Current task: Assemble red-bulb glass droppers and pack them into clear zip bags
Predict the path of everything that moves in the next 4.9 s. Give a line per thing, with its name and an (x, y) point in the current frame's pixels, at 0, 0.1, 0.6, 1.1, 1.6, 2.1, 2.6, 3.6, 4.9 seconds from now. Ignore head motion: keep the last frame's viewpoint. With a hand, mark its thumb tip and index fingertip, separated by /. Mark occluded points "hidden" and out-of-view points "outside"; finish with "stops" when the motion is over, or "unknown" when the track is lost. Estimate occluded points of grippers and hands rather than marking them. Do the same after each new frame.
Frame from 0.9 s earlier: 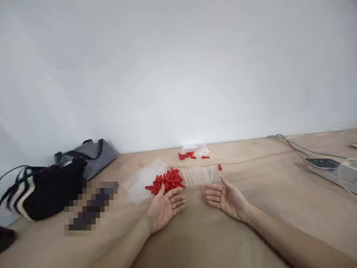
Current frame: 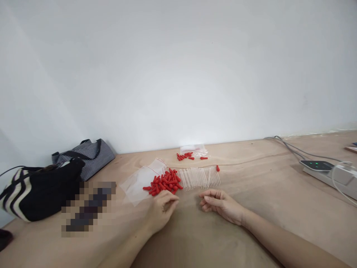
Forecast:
red rubber bulb: hidden hidden hidden (177, 191) (186, 202) (186, 202) (186, 197) (189, 199) (190, 202)
clear glass dropper tube: hidden hidden hidden hidden hidden hidden (210, 183) (201, 200) (200, 201)
left hand: (177, 200)/(179, 201) (169, 189)/(172, 188) (163, 184)/(170, 184) (179, 192)/(182, 193) (188, 205)/(191, 205) (188, 205)/(190, 206) (187, 200)/(189, 198) (193, 201)/(195, 200) (193, 203)/(196, 204)
right hand: (205, 200)/(201, 198) (205, 200)/(201, 197) (205, 199)/(201, 196) (203, 188)/(204, 189) (209, 175)/(215, 178) (209, 177)/(212, 182) (208, 182)/(209, 185) (205, 202)/(199, 203) (204, 203)/(199, 206)

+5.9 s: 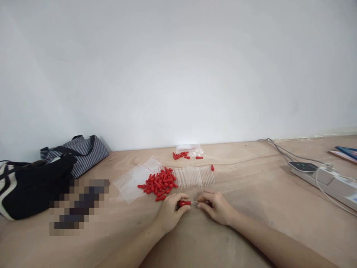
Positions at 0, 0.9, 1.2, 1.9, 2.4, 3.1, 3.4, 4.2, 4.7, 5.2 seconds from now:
red rubber bulb: (185, 203) (189, 191) (217, 164) (215, 168) stops
clear glass dropper tube: (196, 203) (200, 192) (223, 171) (219, 176) (220, 177) stops
red rubber bulb: (213, 167) (213, 167) (213, 167) (213, 167) (213, 167) (213, 167) (213, 167) (210, 163) (197, 190) (196, 195)
clear glass dropper tube: hidden hidden hidden hidden hidden (192, 186) (184, 192) (179, 201) (185, 192) (186, 195)
left hand: (189, 207)/(190, 201) (184, 203)/(185, 192) (184, 203)/(185, 200) (185, 204)/(186, 202) (177, 197)/(177, 200) (186, 191)/(188, 190) (185, 187)/(186, 193) (183, 189)/(186, 191) (184, 196)/(187, 193) (185, 197)/(189, 195)
right hand: (200, 205)/(198, 207) (204, 193)/(200, 196) (227, 176)/(221, 170) (218, 177)/(218, 173) (213, 174)/(215, 177) (198, 184)/(200, 189) (190, 192)/(193, 195) (211, 165)/(209, 165) (199, 194)/(202, 193) (193, 199)/(194, 197)

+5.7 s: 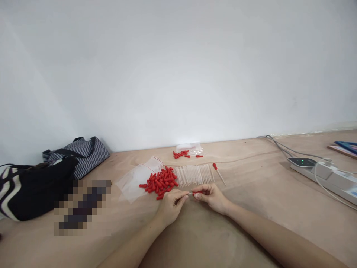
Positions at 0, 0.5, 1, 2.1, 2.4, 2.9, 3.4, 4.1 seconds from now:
red rubber bulb: (196, 194) (197, 196) (198, 196) (201, 197) (205, 190) (232, 167) (232, 153) (217, 165)
clear glass dropper tube: (188, 194) (189, 196) (189, 197) (192, 197) (194, 191) (220, 160) (227, 169) hidden
left hand: (187, 196)/(192, 195) (187, 199)/(194, 196) (188, 198)/(191, 197) (187, 198)/(195, 195) (186, 197)/(191, 191) (183, 198)/(186, 193) (183, 199)/(186, 192) (181, 197)/(184, 190)
right hand: (194, 197)/(192, 194) (193, 199)/(189, 197) (193, 202)/(191, 197) (201, 198)/(197, 198) (205, 189)/(202, 189) (226, 166)/(226, 167) (226, 154)/(228, 154) (215, 165)/(217, 168)

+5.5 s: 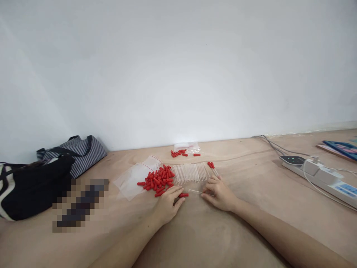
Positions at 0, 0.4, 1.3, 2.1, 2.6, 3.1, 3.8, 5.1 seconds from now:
right hand: (203, 195)/(205, 197) (199, 196)/(198, 193) (194, 194)/(191, 194) (193, 197)/(192, 200) (194, 195)/(192, 197) (193, 197)/(196, 202) (193, 199)/(191, 201) (196, 193)/(194, 197)

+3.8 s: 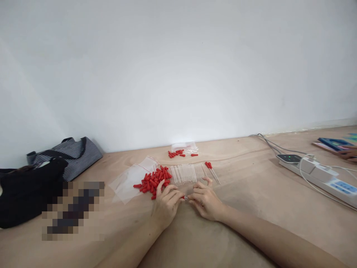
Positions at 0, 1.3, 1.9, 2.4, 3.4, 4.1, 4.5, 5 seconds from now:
red rubber bulb: (182, 197) (182, 198) (181, 198) (182, 196) (215, 165) stops
clear glass dropper tube: (189, 198) (190, 197) (190, 196) (191, 195) (221, 174) (221, 175) stops
left hand: (183, 196)/(186, 198) (185, 197)/(186, 199) (185, 198)/(185, 196) (184, 197)/(185, 199) (167, 189)/(166, 191) (181, 196)/(183, 198) (180, 195)/(184, 193) (182, 194)/(184, 194)
right hand: (191, 201)/(189, 203) (194, 195)/(192, 198) (194, 195)/(193, 199) (194, 194)/(194, 198) (217, 170)/(217, 171) (207, 169)/(208, 170) (203, 194)/(196, 194) (200, 193)/(191, 194)

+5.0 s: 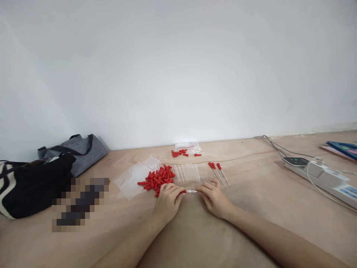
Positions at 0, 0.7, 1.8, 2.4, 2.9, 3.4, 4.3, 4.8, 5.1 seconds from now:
red rubber bulb: (183, 192) (183, 192) (185, 197) (186, 197) (186, 196) (187, 196) (201, 168) (215, 165) (215, 165)
clear glass dropper tube: (192, 191) (191, 192) (192, 197) (192, 197) (193, 195) (193, 195) (209, 174) (220, 172) (220, 172)
left hand: (184, 193)/(186, 193) (185, 192)/(186, 193) (187, 197)/(189, 200) (188, 197)/(189, 199) (187, 195)/(190, 194) (187, 194)/(191, 194) (181, 194)/(182, 185) (179, 194)/(182, 189) (179, 194)/(182, 189)
right hand: (203, 193)/(194, 193) (197, 195)/(191, 195) (199, 197)/(194, 200) (197, 196)/(193, 201) (197, 196)/(195, 196) (198, 195)/(196, 199) (211, 175)/(210, 178) (222, 171)/(220, 173) (222, 172)/(220, 175)

